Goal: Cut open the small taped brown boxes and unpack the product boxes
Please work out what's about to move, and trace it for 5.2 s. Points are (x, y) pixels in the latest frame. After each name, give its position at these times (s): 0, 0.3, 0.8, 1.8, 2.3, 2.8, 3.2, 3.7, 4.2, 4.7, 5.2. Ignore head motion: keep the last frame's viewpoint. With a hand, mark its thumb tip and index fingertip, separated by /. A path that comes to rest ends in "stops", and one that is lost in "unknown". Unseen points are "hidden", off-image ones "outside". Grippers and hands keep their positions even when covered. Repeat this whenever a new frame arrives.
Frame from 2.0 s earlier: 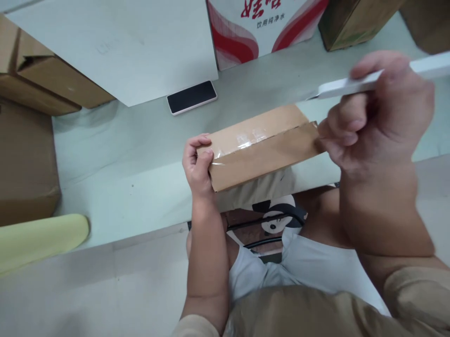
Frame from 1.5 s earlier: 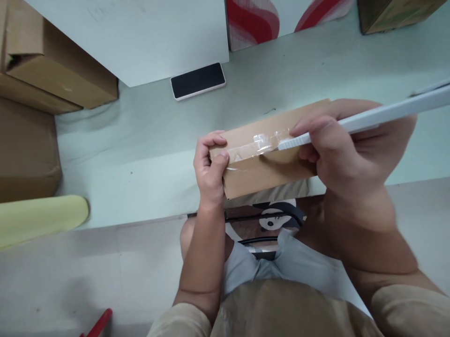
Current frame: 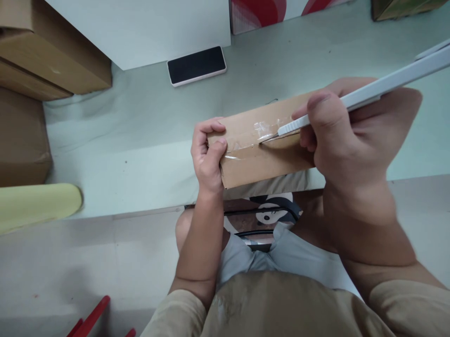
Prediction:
small brown cardboard box: (269, 142) (270, 141) (274, 140) (276, 138) (288, 141) (286, 140) (288, 140) (285, 138) (284, 139) (299, 172) (301, 162)
white utility knife: (359, 97) (362, 103) (379, 113) hidden hidden (346, 108) stops
left hand: (225, 138)/(221, 132) (224, 139)/(222, 131) (224, 140)/(221, 131) (219, 138)/(195, 136) (221, 151)/(238, 155) (202, 162)/(228, 165) (180, 170)/(208, 168) (174, 168)/(205, 168) (180, 168)/(202, 167) (298, 196)/(316, 193) (274, 182)/(269, 158)
right hand: (317, 86)/(295, 131) (325, 85)/(300, 130) (350, 94)/(321, 132) unknown

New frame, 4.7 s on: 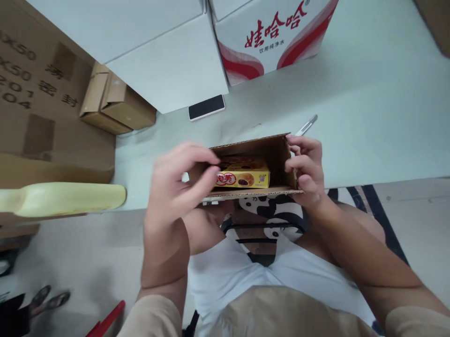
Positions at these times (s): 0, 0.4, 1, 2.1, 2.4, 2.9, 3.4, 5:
small brown cardboard box: (250, 168) (247, 161) (246, 155) (253, 135) (251, 137) (242, 139) stops
yellow snack box: (241, 177) (242, 171) (243, 156) (124, 75) (179, 153) (217, 238) (233, 282) (244, 42)
left hand: (218, 170)/(225, 168) (245, 180)/(247, 165) (238, 167)/(249, 160) (113, 129)/(68, 145) (154, 169)/(127, 185) (193, 231)/(182, 230) (216, 253)/(215, 243) (227, 46)/(231, 61)
right hand: (301, 176)/(281, 173) (300, 171)/(281, 171) (301, 163)/(279, 161) (288, 144)/(273, 141) (286, 149)/(282, 136) (273, 231)/(273, 214) (250, 277)/(246, 247) (279, 27)/(268, 54)

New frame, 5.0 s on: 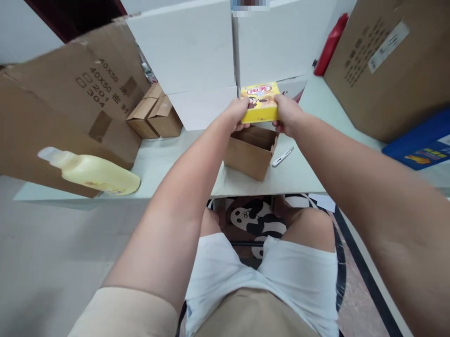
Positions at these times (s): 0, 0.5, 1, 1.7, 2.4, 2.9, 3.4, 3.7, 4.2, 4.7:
small brown cardboard box: (251, 152) (251, 152) (251, 152) (248, 145) (330, 102) (306, 98) (288, 95) stops
yellow snack box: (259, 102) (324, 133) (309, 116) (286, 102) (286, 102) (286, 102) hidden hidden hidden hidden
small brown cardboard box: (165, 117) (165, 117) (165, 117) (165, 117) (165, 117) (165, 117) (165, 117) (165, 117) (165, 119) (168, 139)
left hand: (251, 102)/(251, 108) (225, 150)/(220, 159) (199, 142)/(202, 149) (197, 148)/(200, 158) (197, 141)/(200, 155) (206, 145)/(207, 152) (197, 147)/(198, 154) (179, 153)/(181, 161) (167, 159)/(168, 166) (153, 164)/(157, 168)
right hand: (273, 100)/(269, 108) (331, 134)/(329, 139) (315, 116)/(317, 120) (267, 145)/(274, 150) (356, 128)/(357, 124) unknown

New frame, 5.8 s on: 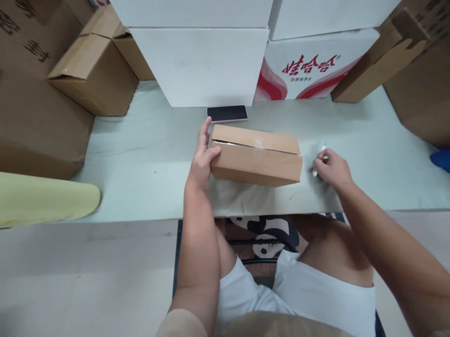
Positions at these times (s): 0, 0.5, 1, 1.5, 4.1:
white utility knife: (319, 160) (369, 145) (357, 176) (353, 177) (321, 147)
small brown cardboard box: (256, 156) (276, 162) (280, 159) (280, 160) hidden
left hand: (219, 147)/(211, 119) (249, 160)/(240, 135) (256, 160)/(245, 137) (253, 165)/(246, 139) (222, 142)/(241, 152)
right hand: (314, 163)/(317, 161) (360, 153)/(363, 150) (320, 163)/(309, 165) (314, 166)/(304, 166) unknown

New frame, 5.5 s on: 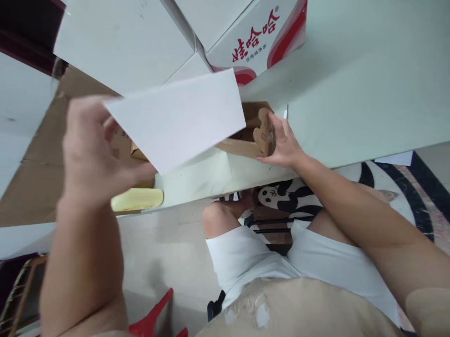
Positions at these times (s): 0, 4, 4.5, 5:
small brown cardboard box: (247, 131) hidden (371, 37) outside
white product box with brown squares: (179, 117) hidden (294, 25) hidden
left hand: (171, 165)/(132, 124) (212, 145)/(208, 155) (215, 141)/(211, 152) (223, 134)/(219, 145)

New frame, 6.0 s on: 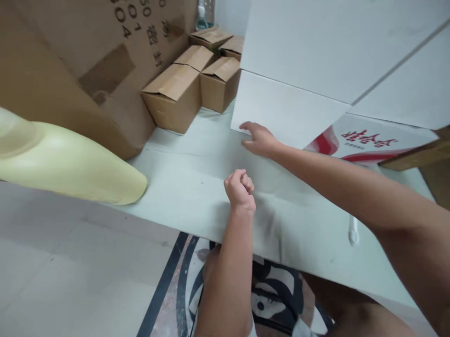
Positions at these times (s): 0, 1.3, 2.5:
white utility knife: (353, 227) (353, 227) outside
small brown cardboard box: (172, 96) (291, 189) (291, 202)
left hand: (245, 171)/(236, 185) (259, 167)/(255, 164) (313, 207)/(312, 188)

